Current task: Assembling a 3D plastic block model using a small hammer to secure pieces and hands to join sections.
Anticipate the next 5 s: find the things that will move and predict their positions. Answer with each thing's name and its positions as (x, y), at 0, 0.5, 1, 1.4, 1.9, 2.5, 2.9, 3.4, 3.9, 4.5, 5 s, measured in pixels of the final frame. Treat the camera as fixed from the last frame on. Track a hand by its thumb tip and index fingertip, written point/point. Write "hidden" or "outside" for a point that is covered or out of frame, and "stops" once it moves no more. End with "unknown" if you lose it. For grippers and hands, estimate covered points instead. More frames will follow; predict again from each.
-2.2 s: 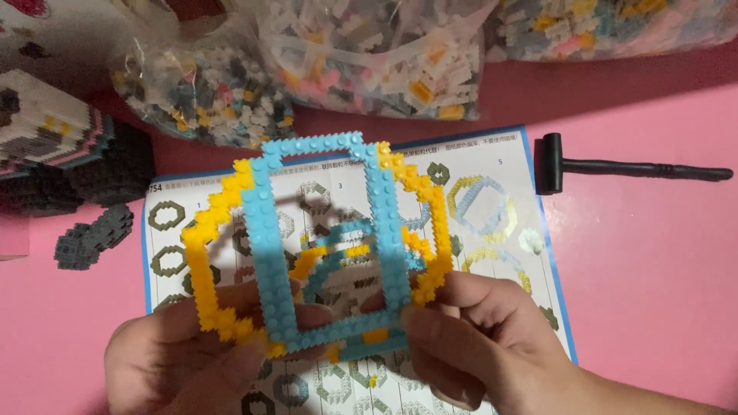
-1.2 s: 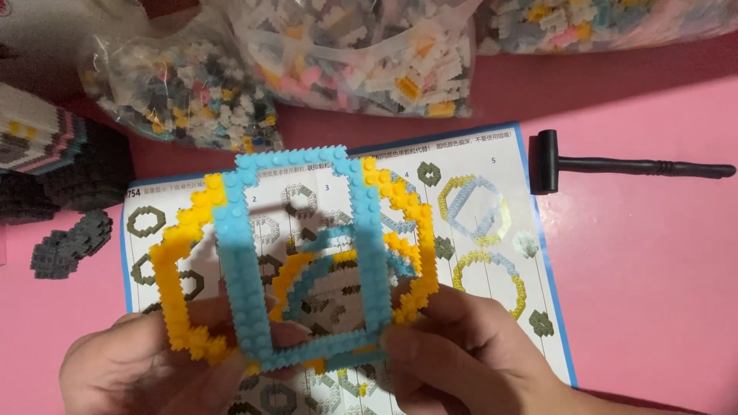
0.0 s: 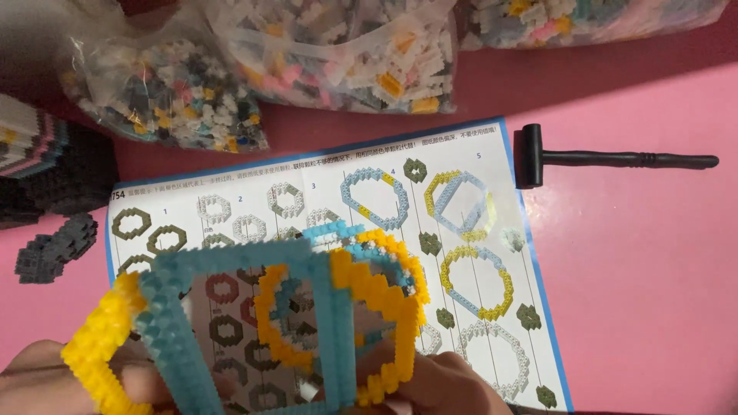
blue and yellow block frame: (254, 340) (316, 340) (371, 339) (364, 298) (369, 310) (362, 314) (355, 301) (336, 282) (341, 295) (345, 294) (348, 284)

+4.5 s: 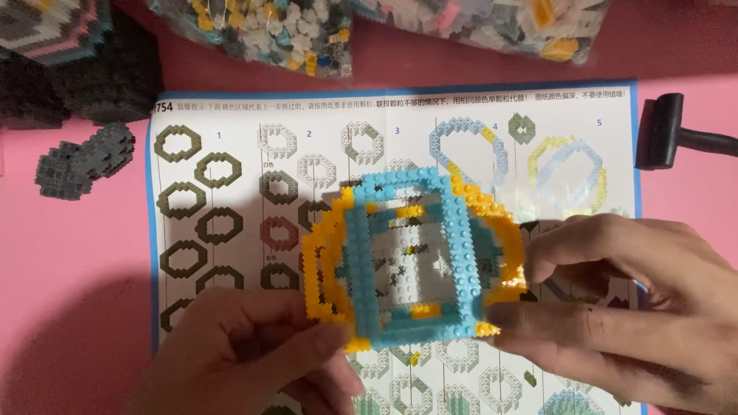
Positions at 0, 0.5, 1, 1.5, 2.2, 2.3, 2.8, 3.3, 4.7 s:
blue and yellow block frame: (412, 259) (418, 249) (430, 263) (426, 260) (424, 264) (424, 262) (419, 274) stops
small black hammer: (693, 139) (693, 139) (693, 139) (693, 139) (693, 139) (693, 139) (693, 139) (693, 139) (589, 302)
left hand: (349, 313)/(362, 352) (349, 312)/(366, 355) (355, 335)/(374, 343) (359, 327)/(366, 346) (420, 401)/(328, 230) (411, 366)/(325, 231) (404, 358)/(344, 232) (401, 358)/(344, 224) (447, 359)/(374, 168)
right hand: (501, 343)/(479, 294) (530, 341)/(501, 300) outside/(481, 327) (523, 392)/(489, 316) (499, 367)/(488, 319) (501, 358)/(486, 320) (473, 358)/(483, 336) (485, 347)/(486, 338) (688, 388)/(649, 382)

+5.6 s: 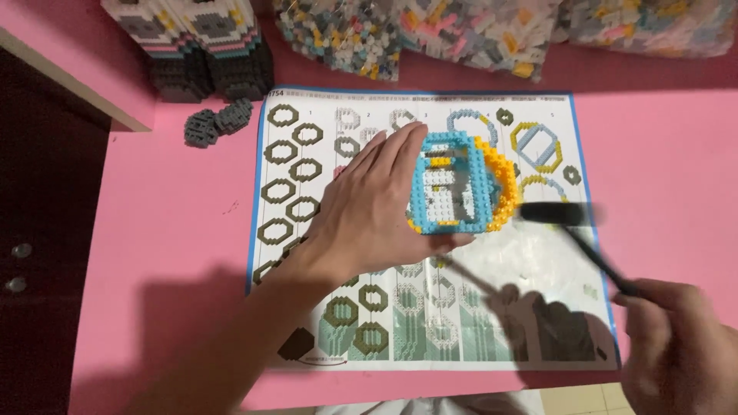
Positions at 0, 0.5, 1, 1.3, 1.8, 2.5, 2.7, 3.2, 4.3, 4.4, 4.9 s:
blue and yellow block frame: (452, 184) (455, 178) (458, 178) (456, 180) (456, 180) (452, 174) (456, 174) (454, 178) (457, 170) stops
white block base with blue and yellow rim: (447, 193) (450, 187) (451, 186) (450, 188) (450, 189) (450, 181) (453, 181) (452, 185) (453, 181) (456, 178) (458, 178)
small black hammer: (585, 248) (558, 251) (500, 251) (548, 249) (513, 256) (489, 245) (507, 246) (479, 249) (551, 228) (548, 230) (496, 246)
left hand: (474, 238)/(425, 121) (469, 239)/(426, 120) (471, 239)/(425, 119) (468, 240)/(425, 119) (466, 247)/(424, 116) (444, 242)/(419, 118) (442, 241)/(419, 119) (446, 244)/(420, 119) (457, 235)/(414, 110) (455, 237)/(417, 115) (460, 237)/(421, 123)
right hand: (630, 299)/(617, 291) (602, 303)/(600, 290) (547, 299)/(547, 291) (578, 301)/(583, 284) (558, 305)/(556, 296) (540, 295)/(537, 287) (543, 298)/(540, 286) (539, 302)/(537, 292) (596, 282)/(564, 298) (588, 289)/(567, 298) (553, 301)/(539, 307)

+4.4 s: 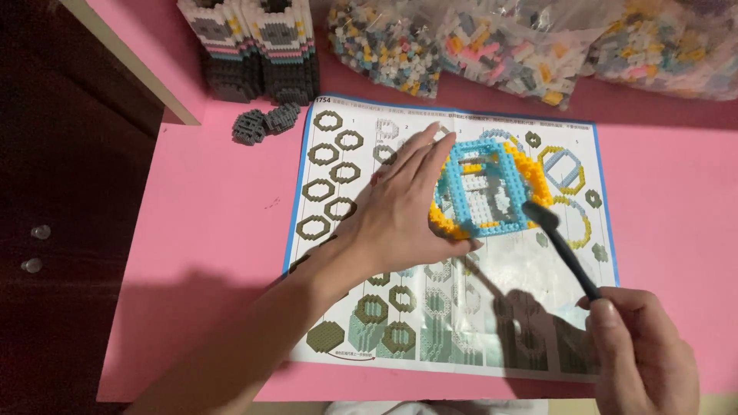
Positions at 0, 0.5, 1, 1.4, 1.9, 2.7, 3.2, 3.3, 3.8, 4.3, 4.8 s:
blue and yellow block frame: (488, 188) (491, 188) (494, 185) (492, 189) (489, 190) (480, 175) (490, 183) (503, 195) (505, 207) (504, 212) (506, 206)
white block base with blue and yellow rim: (481, 196) (484, 195) (487, 195) (485, 196) (483, 197) (468, 187) (466, 196) (492, 203) (498, 214) stops
small black hammer: (565, 251) (513, 263) (522, 257) (545, 267) (492, 246) (565, 211) (581, 224) (562, 228) (516, 227) (520, 228) (529, 238)
left hand: (477, 251)/(451, 135) (484, 251)/(454, 142) (482, 252)/(456, 143) (485, 249)/(453, 142) (483, 257)/(454, 139) (483, 240)/(445, 127) (491, 250)/(460, 131) (485, 259)/(466, 148) (481, 271)/(467, 161) (469, 248)/(468, 167) (480, 268)/(468, 164)
right hand: (603, 308)/(582, 316) (567, 319)/(552, 325) (541, 306)/(540, 303) (545, 315)/(546, 314) (538, 303)/(535, 300) (600, 279)/(565, 292) (615, 279)/(579, 309) (600, 279)/(568, 310) (567, 274)/(549, 297) (573, 281)/(557, 292) (557, 295)/(546, 307)

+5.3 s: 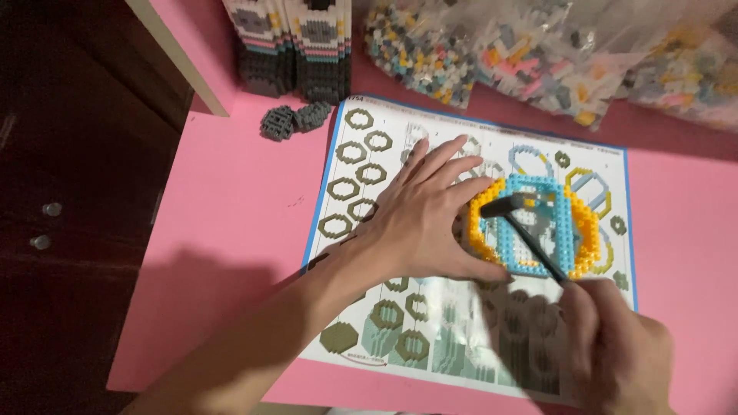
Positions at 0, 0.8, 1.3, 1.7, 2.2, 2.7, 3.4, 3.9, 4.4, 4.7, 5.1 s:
blue and yellow block frame: (533, 226) (532, 228) (536, 226) (538, 223) (546, 214) (537, 215) (544, 236) (549, 258) (545, 260) stops
white block base with blue and yellow rim: (527, 232) (525, 232) (528, 230) (531, 228) (510, 226) (516, 232) (556, 271) (553, 298) (555, 282) (564, 291) (563, 289)
small black hammer: (533, 244) (535, 277) (571, 290) (568, 287) (667, 227) (569, 210) (630, 200) (598, 233) (626, 222) (625, 232) (604, 232)
left hand: (503, 285)/(495, 177) (504, 288)/(493, 178) (504, 289)/(494, 179) (504, 289)/(495, 180) (536, 278)/(502, 170) (556, 260)/(490, 186) (521, 267)/(538, 214) (536, 282)/(544, 235) (552, 314)/(551, 239) (569, 307)/(594, 244) (564, 281)/(583, 249)
right hand: (584, 298)/(569, 309) (585, 352)/(576, 348) (583, 337)/(574, 350) (545, 331)/(570, 364) (600, 289)/(625, 310) (553, 265)/(580, 220) (586, 290)/(587, 225) (576, 320)/(579, 256) (599, 306)/(588, 246) (597, 313)/(586, 257) (591, 312)/(581, 248)

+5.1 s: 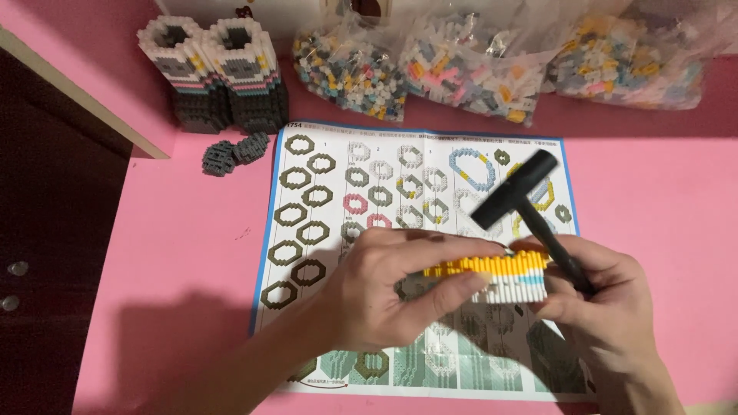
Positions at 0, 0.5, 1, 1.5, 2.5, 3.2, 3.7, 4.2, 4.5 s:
blue and yellow block frame: (482, 266) (458, 217) (446, 205) (413, 258) (460, 283) (434, 288) stops
white block base with blue and yellow rim: (498, 288) (464, 243) (461, 226) (455, 258) (483, 262) (467, 286) (467, 285) (467, 287) (470, 281)
small black hammer: (537, 225) (541, 212) (543, 215) (543, 215) (543, 215) (546, 225) (601, 248) (540, 289) (519, 274)
left hand: (476, 285)/(498, 249) (433, 224)/(460, 207) (434, 218)/(435, 187) (402, 179)/(419, 187) (417, 194)/(414, 240) (455, 346)/(454, 200) (450, 363)/(450, 207) stops
right hand: (535, 304)/(524, 242) (570, 239)/(567, 229) (457, 274)/(512, 196) (484, 288)/(482, 220) (521, 252)/(487, 240) (593, 293)/(602, 267) (637, 297)/(664, 339) (593, 359)/(589, 402) (563, 333)/(577, 366)

